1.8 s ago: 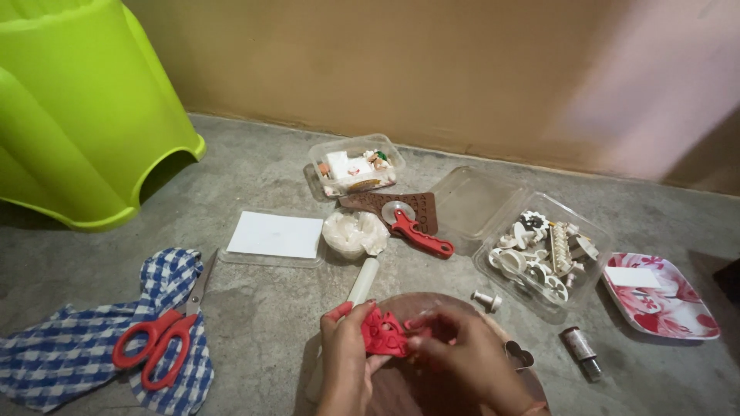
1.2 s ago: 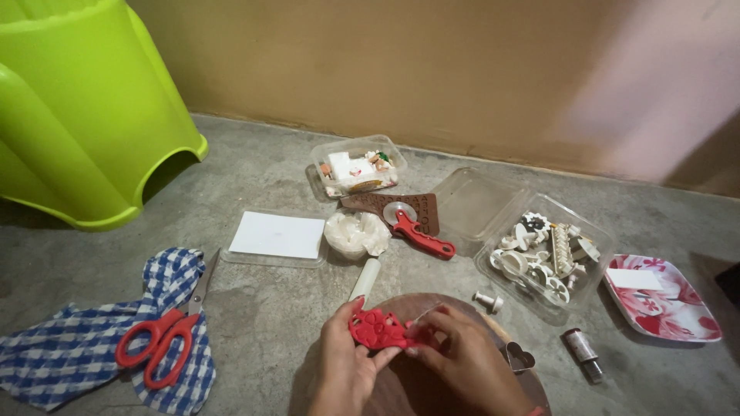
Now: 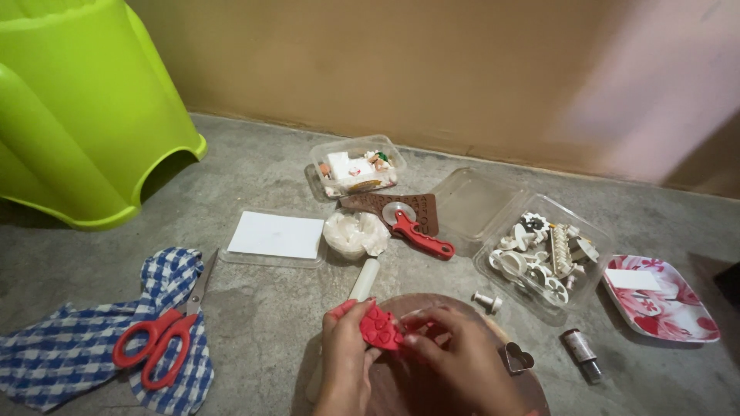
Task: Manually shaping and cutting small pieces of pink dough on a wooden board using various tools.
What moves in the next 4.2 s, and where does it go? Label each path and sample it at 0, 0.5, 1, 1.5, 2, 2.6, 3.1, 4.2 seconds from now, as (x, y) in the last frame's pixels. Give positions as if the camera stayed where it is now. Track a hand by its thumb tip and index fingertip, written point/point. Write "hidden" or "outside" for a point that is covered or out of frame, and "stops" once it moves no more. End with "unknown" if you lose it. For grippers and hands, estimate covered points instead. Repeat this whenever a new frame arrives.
left hand: (366, 301)/(356, 302) (366, 298)/(358, 301) (362, 296)/(359, 303) (353, 296)/(347, 302) (368, 300)/(369, 301) (372, 306)/(364, 301) (374, 310)/(366, 305) (391, 318)/(375, 300)
right hand: (410, 336)/(410, 323) (405, 347)/(406, 322) (406, 347)/(413, 322) (422, 332)/(420, 330) (405, 338)/(408, 317) (406, 354)/(409, 336) (434, 316)/(433, 311) (412, 339)/(416, 319)

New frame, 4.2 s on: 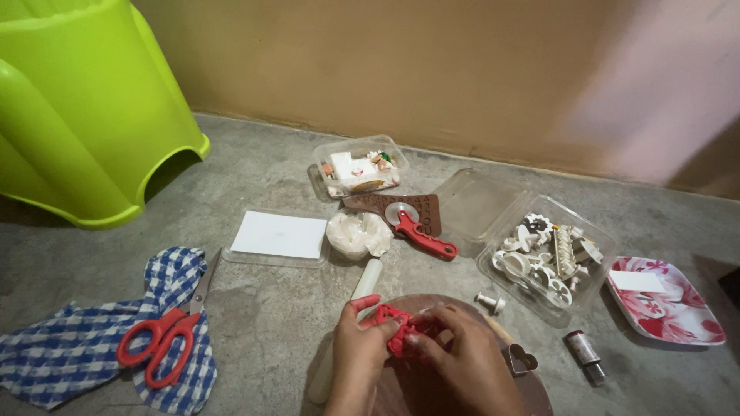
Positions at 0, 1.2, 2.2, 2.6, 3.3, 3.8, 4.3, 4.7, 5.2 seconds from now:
left hand: (394, 317)/(378, 298) (397, 312)/(385, 303) (382, 318)/(371, 306) (380, 323)/(371, 307) (390, 321)/(380, 309) (388, 321)/(374, 311) (393, 320)/(374, 304) (385, 323)/(368, 304) (382, 300)/(380, 306)
right hand: (414, 339)/(418, 318) (419, 337)/(416, 313) (415, 348)/(409, 317) (413, 347)/(419, 329) (418, 336)/(419, 314) (413, 348)/(413, 320) (412, 337)/(417, 314) (418, 337)/(428, 313) (434, 319)/(430, 314)

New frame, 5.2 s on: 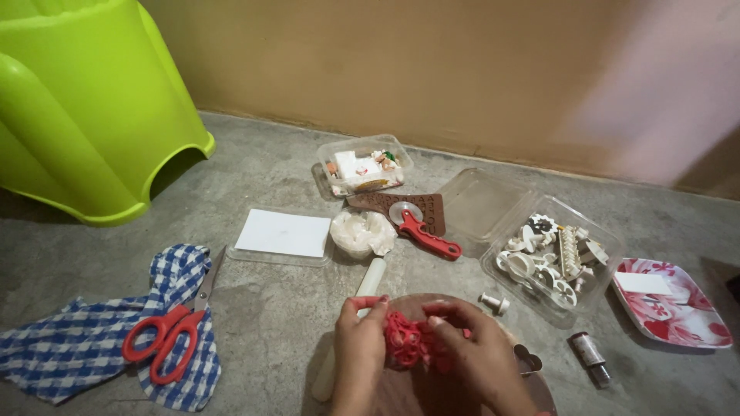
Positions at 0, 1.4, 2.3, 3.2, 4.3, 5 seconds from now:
pink dough sheet with cut-out holes: (402, 340) (424, 345) (424, 347) (428, 340) (369, 341) (376, 313)
left hand: (383, 300)/(381, 306) (409, 307)/(412, 323) (391, 316)/(384, 302) (408, 317)/(399, 310) (353, 297)/(368, 302) (383, 317)/(384, 297)
right hand: (435, 319)/(430, 315) (453, 310)/(444, 307) (459, 329)/(447, 314) (463, 319)/(440, 306) (444, 336)/(433, 318) (438, 345)/(432, 314)

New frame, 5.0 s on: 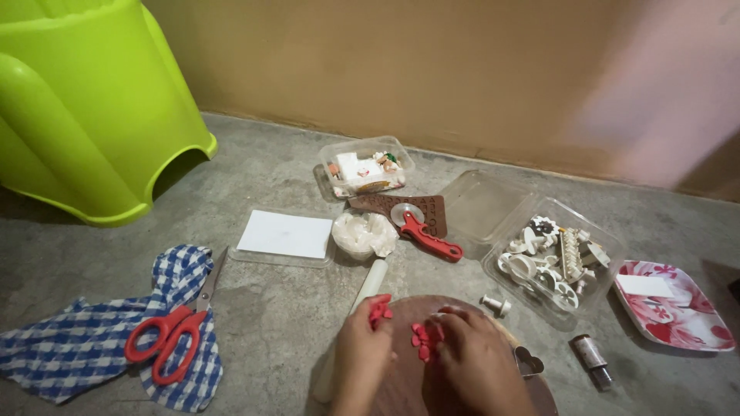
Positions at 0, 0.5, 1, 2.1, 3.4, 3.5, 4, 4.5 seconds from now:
pink dough sheet with cut-out holes: (379, 315) (385, 322) (376, 320) (388, 365) (470, 335) (466, 339) (464, 359) (459, 367)
left hand: (386, 320)/(387, 299) (389, 333)/(391, 300) (387, 318)/(386, 307) (390, 321)/(401, 316) (409, 303)/(416, 294) (415, 304)/(418, 315) (421, 309)/(417, 314) (423, 309)/(426, 307)
right hand: (441, 348)/(435, 316) (437, 347)/(433, 315) (431, 352)/(429, 317) (463, 327)/(462, 313) (467, 298)/(460, 320) (471, 297)/(462, 323) (447, 333)/(437, 343) (434, 344)/(432, 348)

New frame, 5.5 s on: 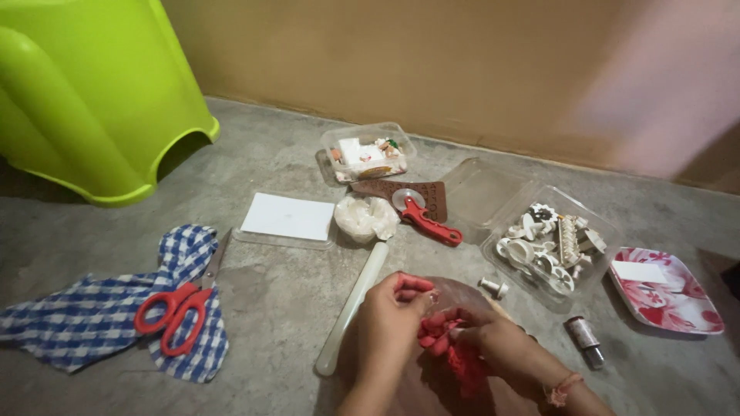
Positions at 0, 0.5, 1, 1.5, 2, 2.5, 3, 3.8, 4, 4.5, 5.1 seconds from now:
pink dough sheet with cut-out holes: (465, 365) (474, 374) (471, 385) (467, 396) stops
left hand: (433, 293)/(429, 290) (430, 294)/(425, 291) (428, 296)/(426, 292) (399, 292)/(398, 289) (402, 301)/(402, 294) (400, 302)/(400, 298) (410, 302)/(416, 299) (392, 296)/(411, 290) (394, 301)/(422, 295) (378, 297)/(401, 297) (377, 291)/(400, 286)
right hand: (448, 330)/(432, 326) (443, 326)/(436, 331) (442, 328)/(437, 332) (483, 321)/(483, 312) (474, 328)/(472, 308) (461, 325)/(465, 304) (428, 369)/(446, 314) (435, 335)/(439, 310) (432, 323)/(436, 312) (416, 370)/(433, 308) (431, 315)/(448, 303)

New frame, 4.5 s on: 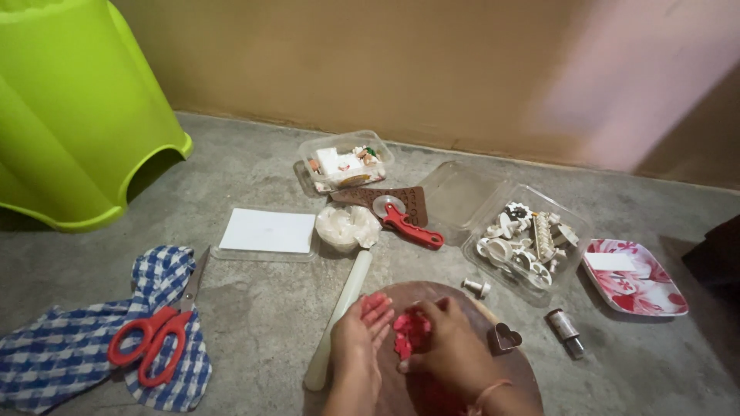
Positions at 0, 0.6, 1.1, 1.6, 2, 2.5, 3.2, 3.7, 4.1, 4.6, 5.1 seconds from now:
bunch of small pink dough hearts: (410, 333) (410, 333) (410, 333) (371, 322) (369, 320) (382, 326) (376, 327) (379, 328) (402, 307) (447, 313) hidden
left hand: (359, 300)/(382, 299) (358, 294)/(380, 289) (360, 292)/(383, 288) (365, 300)/(381, 296) (358, 300)/(377, 298) (372, 299)/(395, 290) (366, 302)/(384, 299) (369, 303)/(386, 300) (394, 281)/(409, 273) (381, 269)/(408, 255) (417, 241)/(442, 237)
right hand: (400, 370)/(414, 307) (412, 315)/(428, 301) (413, 333)/(419, 316) (408, 313)/(421, 296) (403, 359)/(404, 324) (395, 305)/(398, 302) (420, 356)/(428, 325) (423, 319)/(421, 316) (451, 278)/(434, 279) (456, 286)/(432, 282) (587, 244)/(571, 249)

